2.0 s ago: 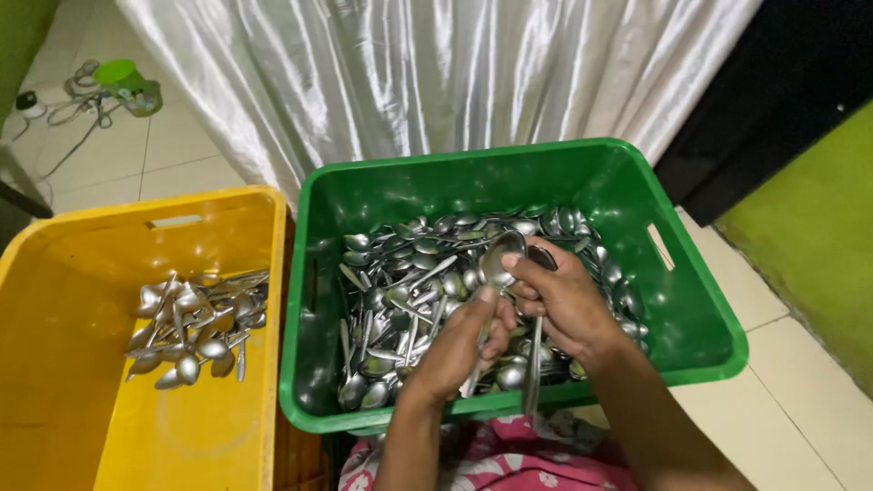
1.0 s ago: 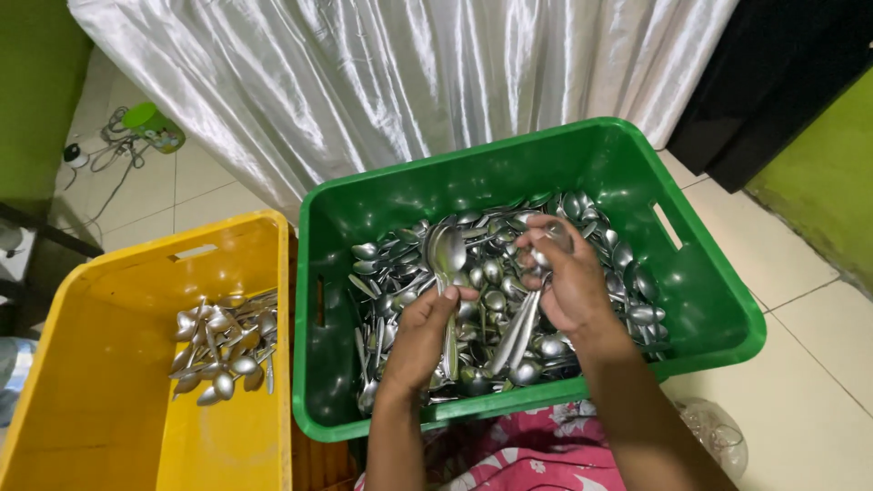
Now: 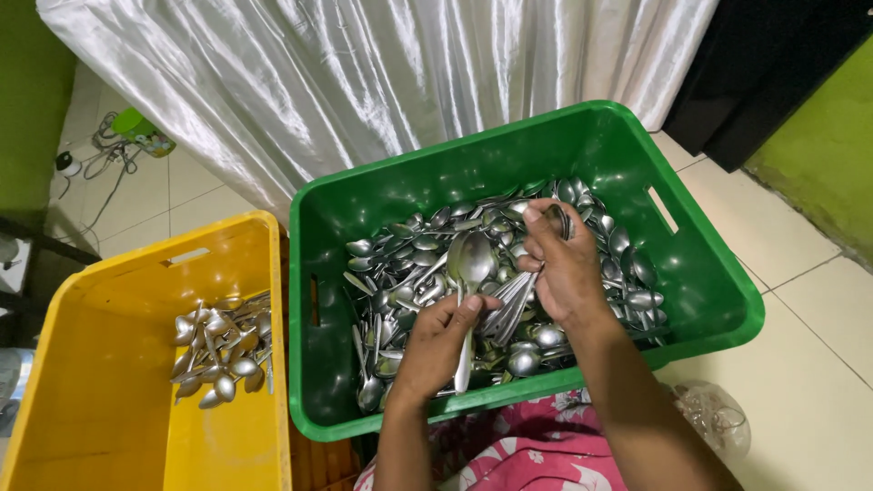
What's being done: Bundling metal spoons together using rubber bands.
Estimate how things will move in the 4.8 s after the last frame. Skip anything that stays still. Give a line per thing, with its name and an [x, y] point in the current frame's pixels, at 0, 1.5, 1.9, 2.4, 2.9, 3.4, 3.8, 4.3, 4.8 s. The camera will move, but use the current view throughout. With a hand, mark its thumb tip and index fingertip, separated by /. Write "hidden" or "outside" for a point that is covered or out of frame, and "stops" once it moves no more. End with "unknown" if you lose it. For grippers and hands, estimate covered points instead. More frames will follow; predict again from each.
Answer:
bundle of metal spoons: [529, 280] [562, 264] [602, 259] [593, 272] [549, 288] [581, 267] [579, 278] [512, 297] [520, 285]
left hand: [477, 298]/[496, 303] [477, 285]/[473, 280] [485, 301]/[492, 284] [471, 247]/[467, 234] [492, 188]/[529, 198] [474, 341]/[456, 340] [406, 236]/[399, 231] [465, 257]/[448, 261] [438, 255]/[431, 262]
right hand: [530, 213]/[532, 204] [588, 224]/[598, 199] [641, 177]/[647, 175] [562, 218]/[567, 192] [525, 249]/[525, 223] [599, 210]/[598, 180] [553, 222]/[556, 198] [470, 256]/[477, 243] [528, 205]/[534, 212]

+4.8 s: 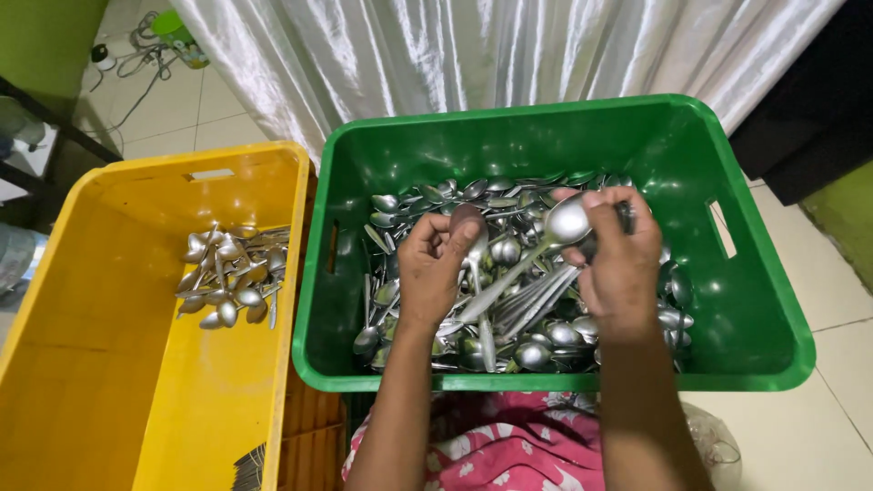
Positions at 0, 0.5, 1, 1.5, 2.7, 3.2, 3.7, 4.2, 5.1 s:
bundle of metal spoons: [562, 277] [591, 268] [542, 298] [571, 267] [620, 283] [573, 292] [556, 277] [577, 271] [545, 266]
small metal spoon: hidden hidden hidden hidden hidden [441, 223] [435, 231] [389, 235] [456, 227]
metal spoon: [479, 284] [479, 297] [524, 288] [637, 286] hidden hidden hidden hidden hidden
left hand: [476, 226]/[466, 232] [488, 234]/[468, 215] [555, 238]/[533, 204] [481, 292]/[492, 269] [440, 236]/[432, 238] [413, 222]/[409, 230] [398, 220]/[396, 232] [350, 228]/[346, 237] [422, 224]/[420, 233]
right hand: [593, 191]/[597, 201] [665, 189]/[661, 188] [565, 223]/[564, 219] [628, 211]/[629, 204] [666, 208]/[671, 200] [563, 224]/[574, 207] [595, 204]/[602, 199] [615, 231]/[628, 192] [571, 196]/[587, 198]

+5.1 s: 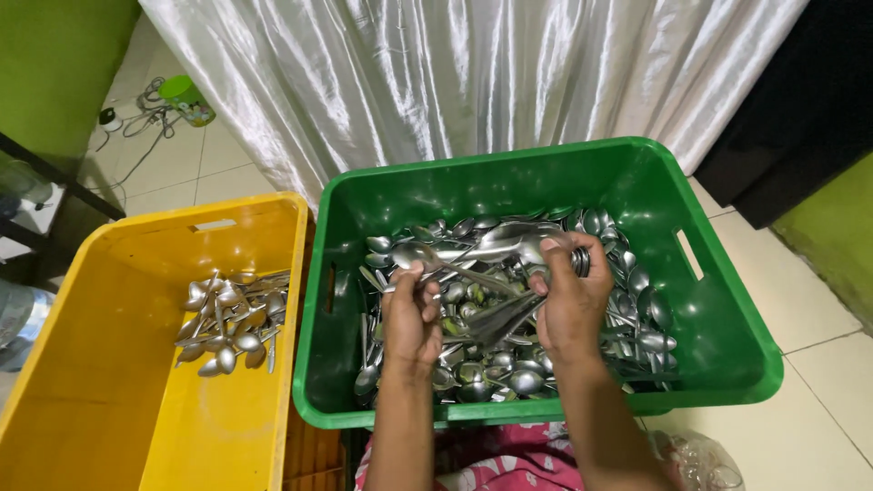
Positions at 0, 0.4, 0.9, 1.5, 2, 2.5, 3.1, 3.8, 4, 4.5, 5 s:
bundle of metal spoons: [528, 297] [580, 284] [566, 296] [547, 310] [538, 310] [535, 313] [563, 299] [602, 286] [595, 290] [585, 295] [595, 292]
small metal spoon: [447, 266] [391, 263] [427, 263] [488, 274] [482, 276] [467, 264] [437, 268] [230, 290] [226, 314] [213, 391] [213, 391]
left hand: [417, 265]/[415, 273] [368, 269]/[370, 272] [417, 270]/[419, 268] [456, 270]/[456, 280] [441, 262]/[450, 260] [455, 265]/[466, 269] [402, 271]/[409, 270] [205, 317]/[202, 313] [169, 333]/[155, 327] outside [518, 446]/[516, 457]
right hand: [545, 235]/[560, 235] [638, 244]/[644, 241] [605, 247]/[611, 222] [545, 246]/[558, 225] [523, 255]/[541, 228] [543, 251]/[558, 214] [600, 232]/[616, 214] [644, 254]/[662, 230] [638, 251]/[656, 231] [634, 238]/[646, 217] [645, 221]/[657, 204]

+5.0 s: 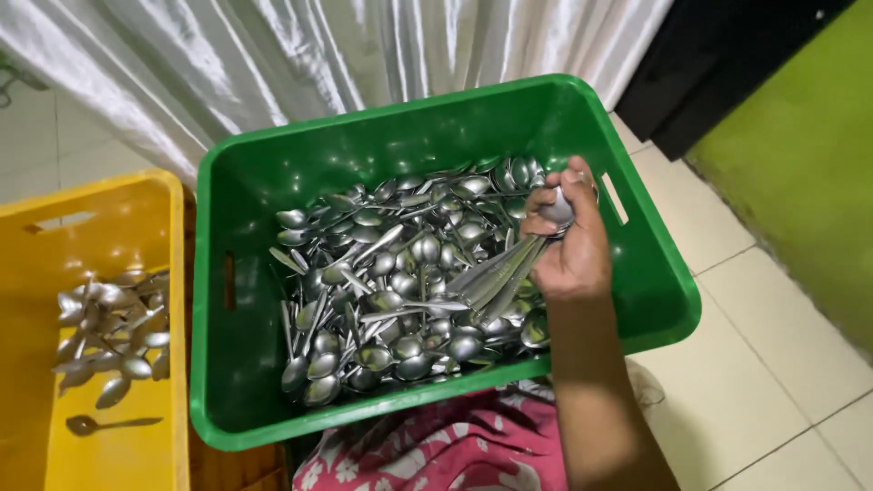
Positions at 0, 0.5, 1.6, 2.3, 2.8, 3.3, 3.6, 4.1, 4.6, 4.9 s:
bundle of metal spoons: [518, 259] [531, 255] [471, 284] [461, 284] [470, 277] [498, 239] [521, 234] [545, 238] [522, 265] [518, 256]
left hand: outside [362, 303]/[358, 289] [343, 317]/[324, 307] [247, 273]/[238, 276] [414, 322]/[398, 319] [400, 282]/[404, 265] [420, 289]/[420, 279] [415, 304]/[412, 294] [455, 244]/[456, 238] [452, 225]/[464, 229]
right hand: [565, 177]/[576, 157] [561, 175]/[567, 163] [498, 211]/[501, 187] [476, 208]/[489, 200] [490, 196]/[497, 199] [553, 190]/[566, 188] [580, 182]/[590, 182] [605, 183]/[612, 183] [482, 243]/[500, 200] [528, 200]/[548, 177]

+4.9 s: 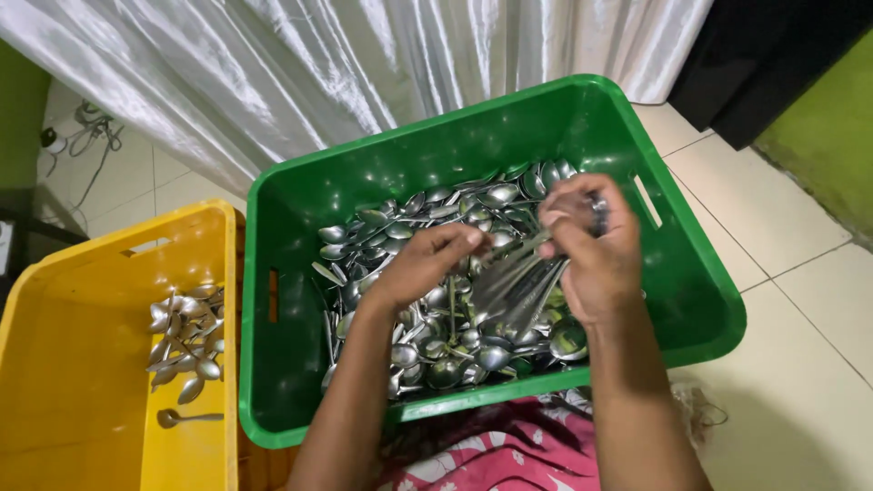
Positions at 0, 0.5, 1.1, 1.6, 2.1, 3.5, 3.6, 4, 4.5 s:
bundle of metal spoons: [539, 266] [556, 264] [569, 295] [532, 289] [533, 266] [554, 284] [563, 281] [575, 268] [579, 261]
metal spoon: hidden hidden [375, 220] [372, 245] hidden hidden hidden hidden hidden
left hand: [475, 238]/[490, 242] [445, 315]/[429, 311] [366, 221]/[372, 226] [396, 249]/[391, 259] [467, 311]/[477, 271] [384, 218]/[383, 211] [316, 211]/[310, 190] [167, 225]/[136, 210] [402, 263]/[393, 254]
right hand: [544, 210]/[563, 186] [580, 225]/[597, 183] [576, 228]/[594, 153] [551, 198]/[555, 201] [578, 199]/[587, 180] [559, 191]/[567, 182] [574, 187]/[581, 179] [608, 181]/[608, 174] [600, 170]/[611, 156]

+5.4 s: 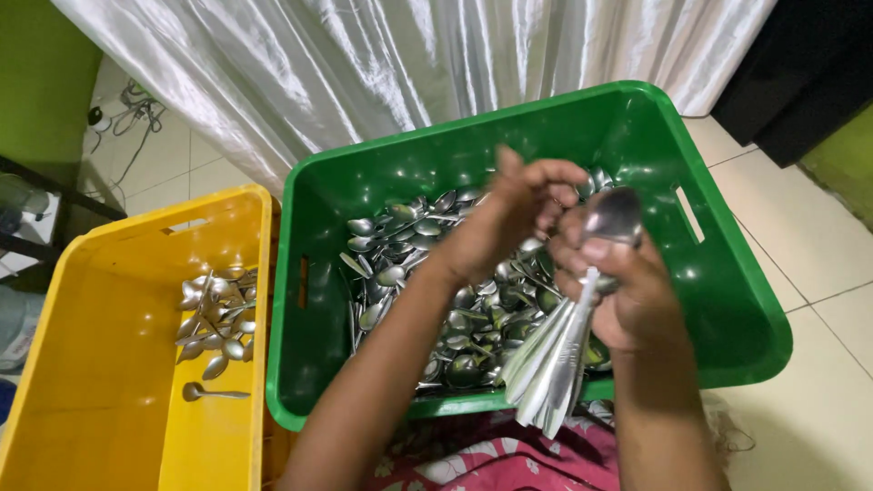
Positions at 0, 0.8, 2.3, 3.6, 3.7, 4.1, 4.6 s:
bundle of metal spoons: [580, 314] [598, 275] [586, 276] [535, 303] [546, 303] [573, 311] [570, 313]
left hand: [510, 147]/[586, 169] [432, 228]/[417, 241] [446, 229]/[441, 226] [515, 340]/[507, 335] [525, 340]/[524, 333] [544, 345]/[546, 336] [537, 342]/[540, 333]
right hand: [588, 241]/[592, 211] [614, 206]/[619, 177] [655, 195]/[648, 195] [521, 233]/[538, 206] [527, 231]/[544, 206] [556, 235]/[568, 214] [547, 238]/[567, 217]

